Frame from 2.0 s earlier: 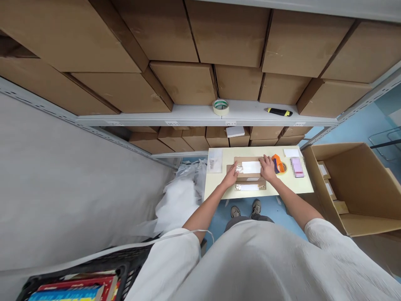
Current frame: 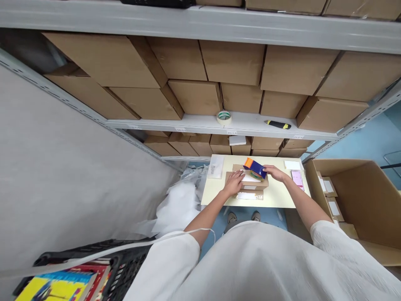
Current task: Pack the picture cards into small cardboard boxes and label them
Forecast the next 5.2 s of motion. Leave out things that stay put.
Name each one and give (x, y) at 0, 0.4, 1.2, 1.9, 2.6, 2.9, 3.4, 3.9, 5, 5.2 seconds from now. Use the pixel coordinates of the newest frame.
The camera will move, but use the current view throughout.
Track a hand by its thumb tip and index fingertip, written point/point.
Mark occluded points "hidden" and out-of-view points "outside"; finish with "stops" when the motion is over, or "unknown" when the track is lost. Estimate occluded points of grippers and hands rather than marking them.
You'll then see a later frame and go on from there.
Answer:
orange and blue tape dispenser: (256, 168) (256, 170) (255, 170) (251, 171) (249, 171) (246, 170) (245, 170) (248, 171) (285, 175) (282, 175)
left hand: (242, 182)/(246, 176) (243, 165)/(243, 164) (246, 166)/(241, 162) (237, 168)/(232, 163) (226, 173)/(220, 169) (231, 175)/(226, 172) (233, 176)/(234, 169) (240, 183)/(241, 166) stops
right hand: (261, 170)/(258, 170) (264, 173)/(260, 171) (259, 182)/(257, 169) (260, 181)/(256, 171) (261, 178)/(258, 171) (260, 177)/(258, 171) (258, 177)/(256, 170) (262, 180)/(258, 172) (296, 181)/(290, 175) (292, 181)/(286, 175)

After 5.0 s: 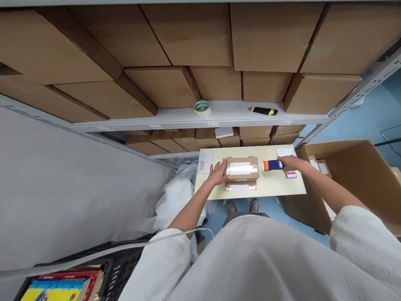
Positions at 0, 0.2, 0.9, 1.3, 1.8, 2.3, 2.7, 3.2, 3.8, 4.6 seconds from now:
left hand: (228, 177)/(228, 160) (228, 177)/(228, 160) (228, 177)/(227, 159) (229, 177)/(228, 158) (229, 177)/(228, 157) (230, 176)/(228, 157) (231, 176)/(228, 158) (229, 175)/(229, 160) (231, 162)/(229, 157) (225, 170)/(222, 165)
right hand: (286, 171)/(280, 165) (282, 171)/(276, 164) (288, 170)/(281, 164) (292, 170)/(286, 163) (275, 170)/(269, 164) (270, 176)/(269, 170) (273, 167)/(274, 167) (266, 167)/(268, 166) (253, 161)/(256, 157) (254, 167)/(257, 168)

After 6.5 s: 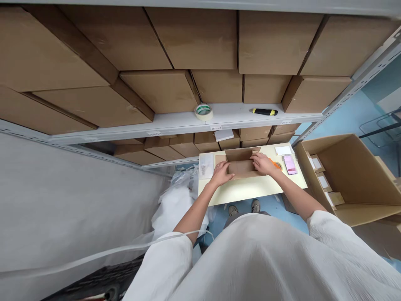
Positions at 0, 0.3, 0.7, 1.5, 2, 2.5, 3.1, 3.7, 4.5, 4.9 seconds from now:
white wrapped pack of picture cards: (206, 166) (206, 166) (206, 166) (205, 165) (208, 165) (207, 163) (229, 143) (244, 164) stops
left hand: (233, 174)/(231, 164) (233, 177)/(231, 162) (234, 179)/(231, 161) (203, 168)/(199, 167) (207, 170)/(202, 168) (206, 169)/(202, 166) (219, 153)/(218, 147) (235, 159)/(237, 154) (223, 174)/(228, 165) (231, 172)/(229, 167)
right hand: (254, 163)/(249, 160) (254, 161)/(253, 158) (255, 173)/(252, 152) (257, 173)/(252, 152) (258, 174)/(253, 150) (258, 174)/(253, 151) (256, 173)/(253, 150) (257, 170)/(258, 148) (259, 157)/(261, 152) (256, 158)/(257, 146)

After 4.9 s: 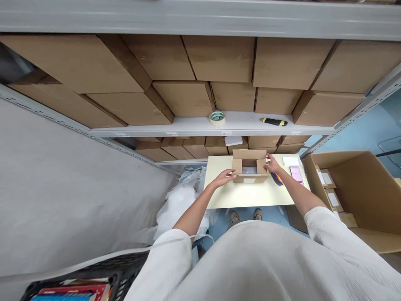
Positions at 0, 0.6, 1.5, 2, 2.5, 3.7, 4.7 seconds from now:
orange and blue tape dispenser: (277, 178) (277, 178) (278, 175) (277, 161) (253, 160) (261, 161) (255, 162)
left hand: (237, 178)/(236, 172) (241, 174)/(244, 167) (242, 176)/(244, 168) (242, 176)/(244, 168) (241, 176)/(244, 168) (245, 161)/(244, 159) unknown
right hand: (263, 166)/(264, 154) (261, 166)/(262, 163) (279, 181)/(277, 180) (283, 163)/(281, 165) (261, 161)/(259, 159) (264, 168)/(270, 160) (261, 168)/(258, 160)

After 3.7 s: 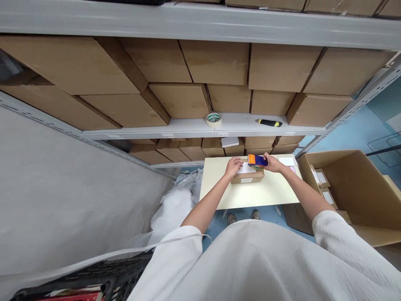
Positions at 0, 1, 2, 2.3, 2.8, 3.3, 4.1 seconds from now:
orange and blue tape dispenser: (258, 161) (250, 162) (243, 162) (243, 162) (242, 161) (242, 160) (259, 162)
right hand: (261, 168)/(266, 160) (258, 168)/(254, 160) (256, 167)/(251, 158) (255, 167)/(251, 159) (256, 167)/(250, 158) (255, 167)/(251, 159) (267, 169)/(266, 163)

